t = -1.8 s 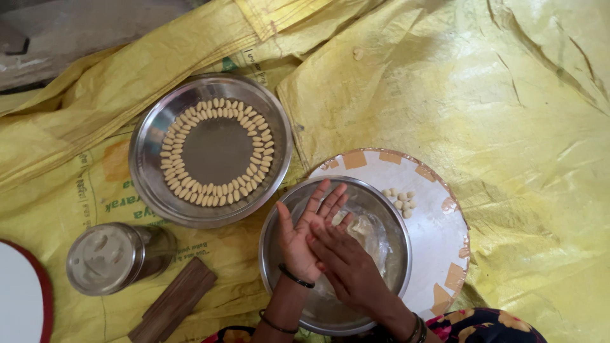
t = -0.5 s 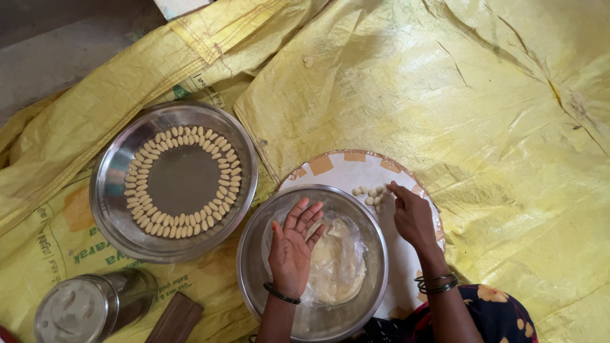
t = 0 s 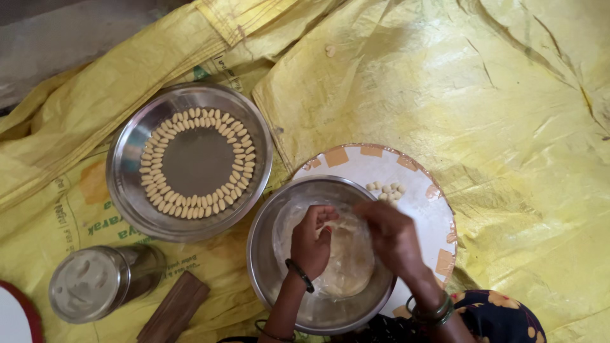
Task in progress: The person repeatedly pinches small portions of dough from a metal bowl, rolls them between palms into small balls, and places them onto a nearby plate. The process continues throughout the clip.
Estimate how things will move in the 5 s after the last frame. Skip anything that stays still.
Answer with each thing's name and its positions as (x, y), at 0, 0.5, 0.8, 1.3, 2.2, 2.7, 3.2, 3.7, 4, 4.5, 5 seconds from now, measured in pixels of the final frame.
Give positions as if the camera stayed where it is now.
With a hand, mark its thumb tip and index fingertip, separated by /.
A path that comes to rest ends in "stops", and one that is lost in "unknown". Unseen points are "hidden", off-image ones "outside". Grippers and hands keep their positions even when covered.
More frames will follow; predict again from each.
left hand: (328, 228)/(331, 208) (333, 249)/(328, 205) (336, 249)/(329, 207) (339, 241)/(336, 216) (329, 226)/(337, 213) (337, 228)/(334, 210) (283, 208)/(318, 192) (246, 214)/(296, 184) (245, 209)/(299, 182) (237, 213)/(286, 183) (238, 216)/(291, 184)
right hand: (368, 219)/(360, 210) (344, 243)/(337, 224) (343, 231)/(337, 225) (353, 233)/(336, 218) (354, 228)/(347, 220) (353, 230)/(348, 219) (319, 253)/(315, 236) (303, 280)/(289, 253) (298, 297)/(287, 254) (299, 285)/(288, 251) (297, 278)/(291, 238)

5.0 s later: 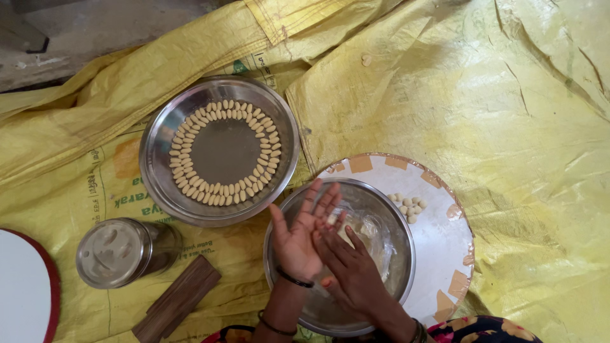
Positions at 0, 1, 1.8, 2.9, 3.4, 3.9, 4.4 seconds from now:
left hand: (268, 208)/(321, 183) (280, 205)/(335, 184) (282, 205)/(338, 186) (280, 205)/(336, 184) (271, 206)/(325, 182) stops
right hand: (320, 277)/(316, 236) (323, 295)/(318, 241) (325, 298)/(316, 249) (323, 294)/(314, 247) (346, 286)/(324, 250) (341, 275)/(328, 235) (339, 276)/(322, 248)

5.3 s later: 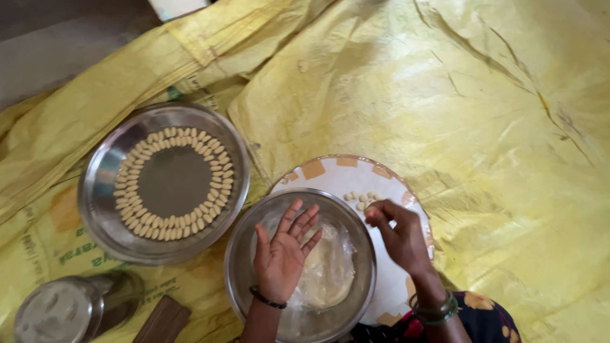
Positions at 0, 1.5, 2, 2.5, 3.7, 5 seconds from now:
left hand: (256, 225)/(300, 202) (315, 262)/(310, 222) (313, 262)/(310, 224) (311, 259)/(311, 222) (321, 247)/(317, 235) (309, 230)/(304, 221)
right hand: (368, 212)/(367, 215) (326, 249)/(320, 239) (318, 256)/(313, 240) (318, 258)/(313, 237) (329, 242)/(317, 234) (322, 238)/(319, 221)

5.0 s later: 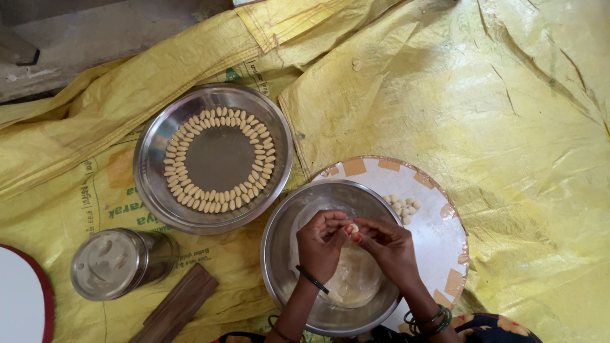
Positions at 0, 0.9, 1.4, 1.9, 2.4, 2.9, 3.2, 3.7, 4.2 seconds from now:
small dough ball: (353, 229) (347, 227) (351, 232) (358, 239) (366, 230) (358, 234) (318, 248) hidden hidden
left hand: (348, 226)/(344, 217) (351, 231)/(343, 221) (349, 236)/(344, 223) (348, 238)/(334, 231) (345, 233)/(347, 231) (344, 220)/(349, 218) (287, 210)/(331, 194) (275, 212)/(324, 189) (283, 209)/(333, 191)
right hand: (358, 237)/(356, 219) (354, 235)/(350, 224) (353, 242)/(351, 228) (359, 241)/(357, 236) (367, 231)/(363, 220) (364, 236)/(359, 225) (321, 273)/(321, 250) (320, 278)/(317, 242) (318, 291)/(314, 245)

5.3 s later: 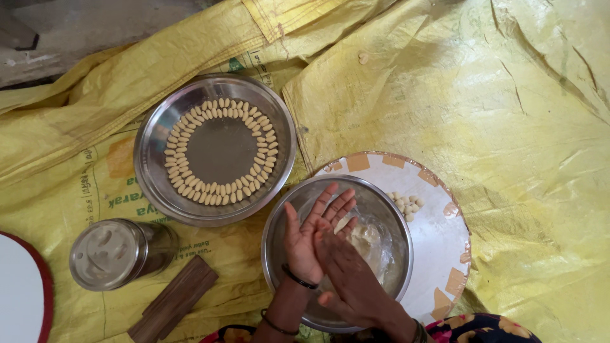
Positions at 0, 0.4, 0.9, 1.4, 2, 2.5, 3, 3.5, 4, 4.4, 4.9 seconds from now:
small dough ball: hidden hidden hidden hidden (322, 240) (334, 240) (346, 241) (358, 242) (427, 212) hidden hidden
left hand: (282, 205)/(335, 186) (281, 203)/(335, 185) (267, 206)/(319, 183) (278, 205)/(333, 186) (273, 207)/(328, 184) (273, 204)/(329, 183) (272, 204)/(327, 183) (291, 206)/(341, 189) (329, 210)/(350, 199) (357, 228)/(355, 208) (344, 243)/(347, 216)
right hand: (322, 292)/(321, 236) (326, 295)/(313, 248) (327, 286)/(312, 246) (320, 289)/(320, 235) (332, 275)/(325, 240) (329, 288)/(316, 247) (335, 266)/(325, 247) (360, 242)/(353, 233) (431, 209)/(429, 208) (423, 205)/(421, 196) (386, 226)/(380, 213)

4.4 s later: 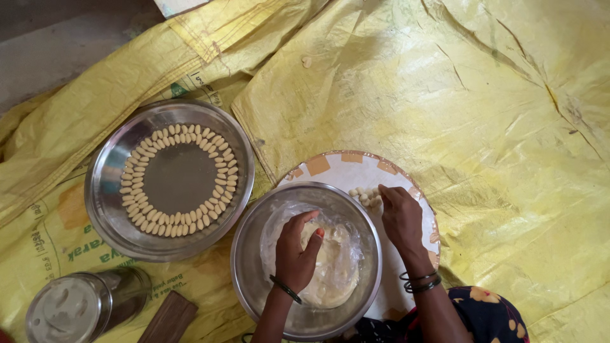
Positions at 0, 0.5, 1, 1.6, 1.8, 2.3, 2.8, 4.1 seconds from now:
left hand: (321, 232)/(316, 213) (313, 249)/(311, 221) (315, 258)/(307, 217) (316, 258)/(306, 216) (314, 257)/(308, 216) (316, 257)/(313, 222) (319, 241)/(314, 229) (317, 235)/(313, 227)
right hand: (383, 196)/(380, 187) (347, 224)/(339, 214) (319, 250)/(315, 239) (322, 236)/(316, 228) (318, 245)/(311, 233) (330, 238)/(315, 230) (326, 235)/(319, 227) (326, 239)/(324, 234)

